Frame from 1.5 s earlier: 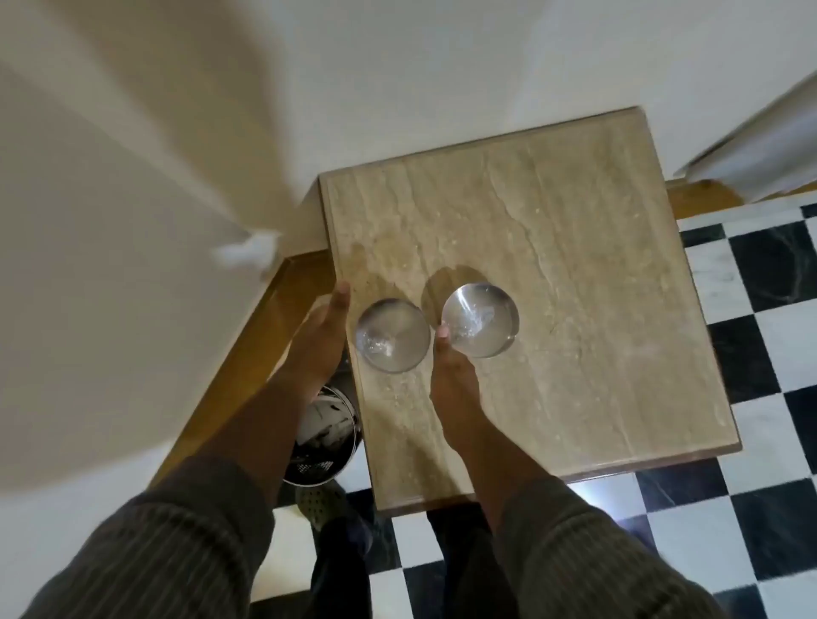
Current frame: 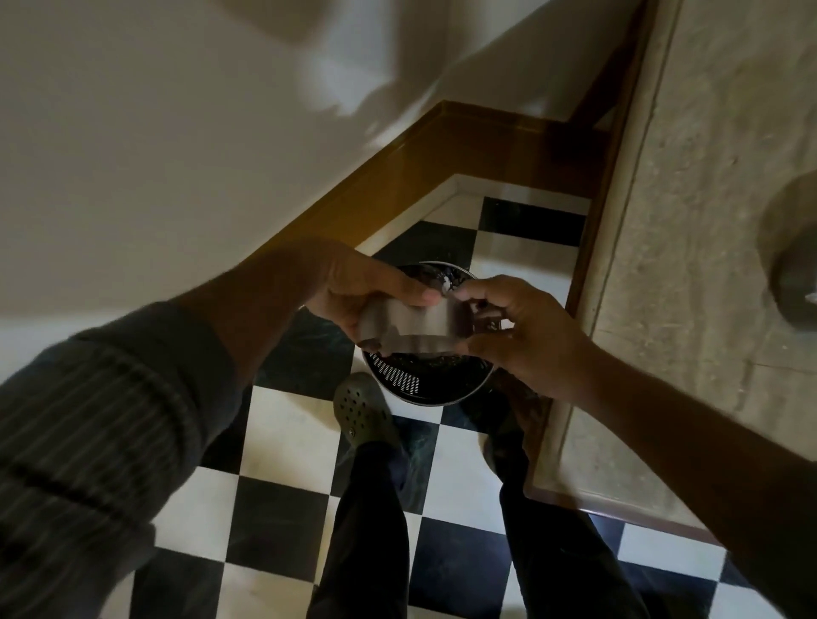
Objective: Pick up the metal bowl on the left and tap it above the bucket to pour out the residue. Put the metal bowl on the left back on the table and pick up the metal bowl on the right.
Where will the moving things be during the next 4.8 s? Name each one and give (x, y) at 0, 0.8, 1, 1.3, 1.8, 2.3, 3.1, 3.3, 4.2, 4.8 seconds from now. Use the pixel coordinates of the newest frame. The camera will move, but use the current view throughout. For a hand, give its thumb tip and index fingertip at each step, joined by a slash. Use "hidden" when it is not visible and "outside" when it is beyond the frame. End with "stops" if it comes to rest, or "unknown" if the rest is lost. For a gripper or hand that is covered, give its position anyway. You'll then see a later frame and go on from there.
round metal bowl: (416, 324) (437, 315) (425, 306) (424, 323) (426, 307) (443, 302) (706, 251) stops
round metal bowl: (799, 278) (799, 278) (799, 278) (799, 278) (799, 278) (799, 278) (799, 278) (799, 278) (811, 283) (722, 252)
left hand: (437, 323)/(438, 322) (450, 369)/(427, 263) (432, 361)/(411, 252) (437, 370)/(426, 266) (400, 269)/(402, 277) (386, 254)/(400, 268) (713, 163)/(683, 200) (734, 159)/(679, 201) outside outside
right hand: (460, 348)/(449, 296) (432, 431)/(435, 313) (433, 382)/(470, 241) (438, 416)/(429, 311) (452, 327)/(452, 315) (487, 318)/(477, 311) (735, 299)/(716, 279) (730, 300)/(723, 271) outside outside

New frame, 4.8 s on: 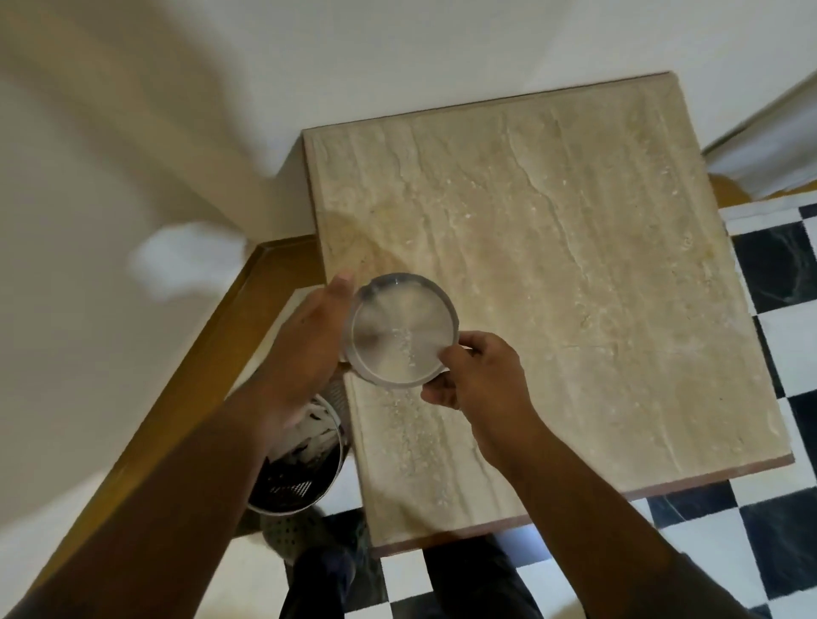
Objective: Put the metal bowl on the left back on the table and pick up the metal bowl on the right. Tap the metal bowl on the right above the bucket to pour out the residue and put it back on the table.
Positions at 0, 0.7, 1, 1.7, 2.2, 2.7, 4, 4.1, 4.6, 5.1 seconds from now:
round metal bowl: (401, 329) (243, 444) (235, 450) (259, 442) (271, 443) (268, 436) (291, 365) (348, 342) (502, 318) (493, 316)
left hand: (331, 274)/(360, 293) (168, 447)/(193, 442) (187, 429)/(224, 438) (256, 505)/(230, 407) (269, 482)/(240, 411) (267, 481)/(235, 406) (181, 344)/(233, 352) (240, 318)/(290, 327) (468, 285)/(482, 294) (504, 288)/(512, 305)
right hand: (437, 357)/(438, 340) (257, 458)/(268, 436) (242, 469)/(239, 439) (253, 499)/(268, 407) (264, 550)/(247, 441) (304, 493)/(260, 441) (344, 359)/(333, 371) (397, 337)/(381, 344) (553, 315)/(538, 326) (535, 321)/(525, 332)

